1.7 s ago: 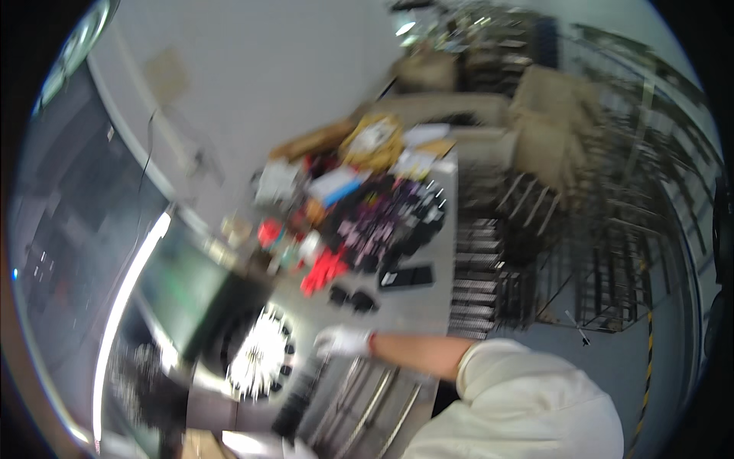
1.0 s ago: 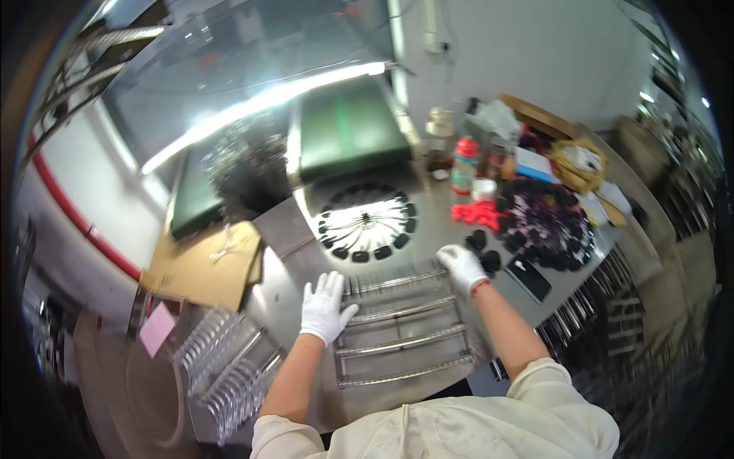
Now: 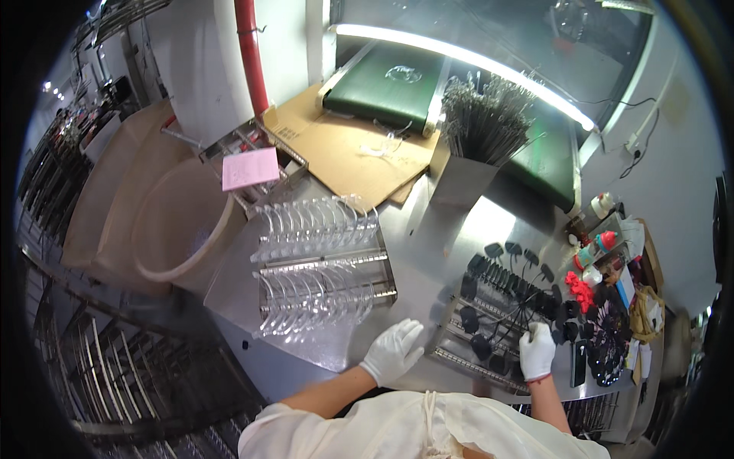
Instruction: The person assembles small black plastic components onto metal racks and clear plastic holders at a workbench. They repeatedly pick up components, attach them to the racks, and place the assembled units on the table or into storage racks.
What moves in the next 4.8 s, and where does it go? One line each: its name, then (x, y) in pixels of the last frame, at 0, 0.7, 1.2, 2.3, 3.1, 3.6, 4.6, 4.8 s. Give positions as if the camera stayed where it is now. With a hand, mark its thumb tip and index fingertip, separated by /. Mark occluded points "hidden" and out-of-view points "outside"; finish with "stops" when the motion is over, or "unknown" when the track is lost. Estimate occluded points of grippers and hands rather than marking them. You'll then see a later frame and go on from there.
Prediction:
thin hooked metal rod: hidden hidden hidden hidden hidden hidden (548, 119) (522, 141)
clear plastic goggle frame: (384, 149) (393, 155) (352, 208) (377, 282) (410, 265) (376, 289) hidden hidden
left hand: (419, 350)/(419, 326) (371, 360)/(373, 345) (354, 359)/(350, 350) (285, 281)/(290, 283) (219, 198)/(239, 204) (341, 224)/(340, 197) (376, 272)/(374, 235) (357, 243)/(331, 194)
right hand: (531, 330)/(535, 324) (397, 155)/(405, 153) (397, 206)/(383, 210) (374, 275)/(383, 283) (401, 271)/(400, 271) (382, 288)/(389, 293) (554, 126)/(548, 125) (548, 162)/(538, 154)

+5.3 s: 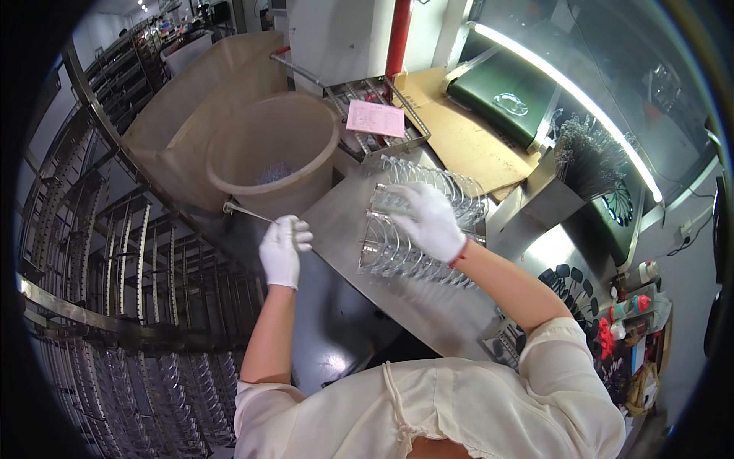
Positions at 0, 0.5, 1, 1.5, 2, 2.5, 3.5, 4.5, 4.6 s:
metal rack filled with clear frames: (424, 224) (424, 224) (424, 224) (424, 224) (424, 224) (424, 224) (420, 230) (425, 239) (410, 229)
thin hooked metal rod: (270, 220) (292, 222) (301, 229) (307, 233) (312, 237) hidden hidden hidden hidden
left hand: (285, 218)/(297, 218) (297, 217)/(308, 225) (304, 224)/(315, 232) (307, 226)/(317, 233) (309, 229)/(320, 236) (337, 243)/(345, 253) (339, 243)/(345, 252) (363, 262)/(357, 252) (356, 262)/(352, 248)
right hand: (392, 218)/(392, 190) (374, 240)/(367, 213) (376, 238)/(367, 213) (377, 240)/(367, 215) (375, 235)/(368, 212) (374, 236)/(367, 211) (430, 235)/(429, 207) (478, 278)/(477, 272) (461, 268)/(460, 270)

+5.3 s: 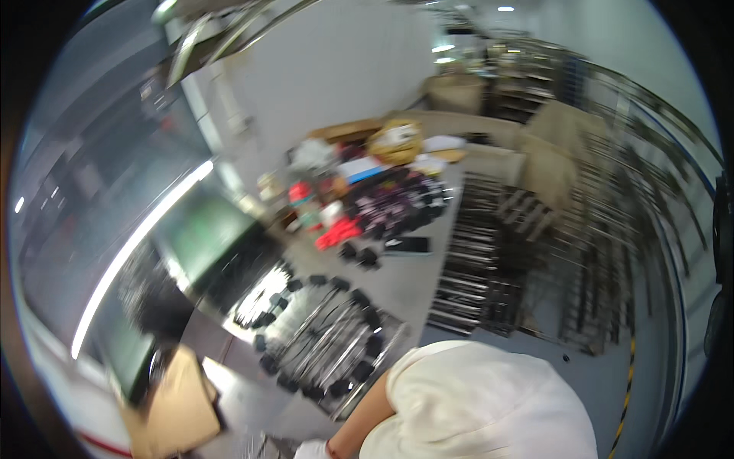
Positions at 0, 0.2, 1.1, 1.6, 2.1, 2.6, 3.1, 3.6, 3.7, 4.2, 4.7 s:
metal rack filled with clear frames: (273, 448) outside hidden hidden hidden hidden hidden hidden hidden hidden hidden
pair of clear plastic goggle frames: (162, 348) (162, 348) (162, 348) (162, 348) (162, 348) (162, 348) (165, 354) (160, 366) (142, 372) (120, 400) (143, 427)
right hand: outside outside (339, 451)/(339, 449) (339, 450)/(340, 448) (343, 452)/(342, 451) (270, 444)/(270, 442) (175, 351)/(176, 349) (167, 361)/(167, 361) (150, 367)/(149, 364) (133, 394)/(131, 395) (147, 420)/(135, 432)

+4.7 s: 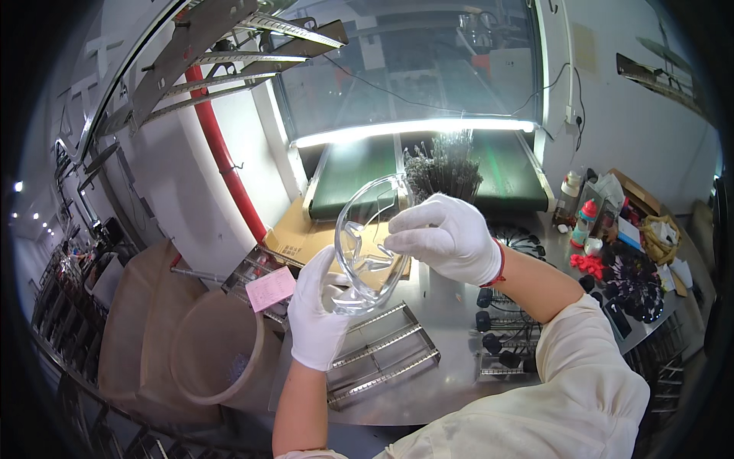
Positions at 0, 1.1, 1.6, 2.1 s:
pair of clear plastic goggle frames: (369, 243) (378, 202) (390, 212) (425, 195)
left hand: (357, 292)/(332, 252) (332, 232)/(325, 218) (363, 246)/(357, 242) (313, 239)/(333, 245)
right hand: (399, 243)/(389, 240) (407, 182)/(396, 222) (402, 210)/(394, 221) (427, 184)/(414, 200)

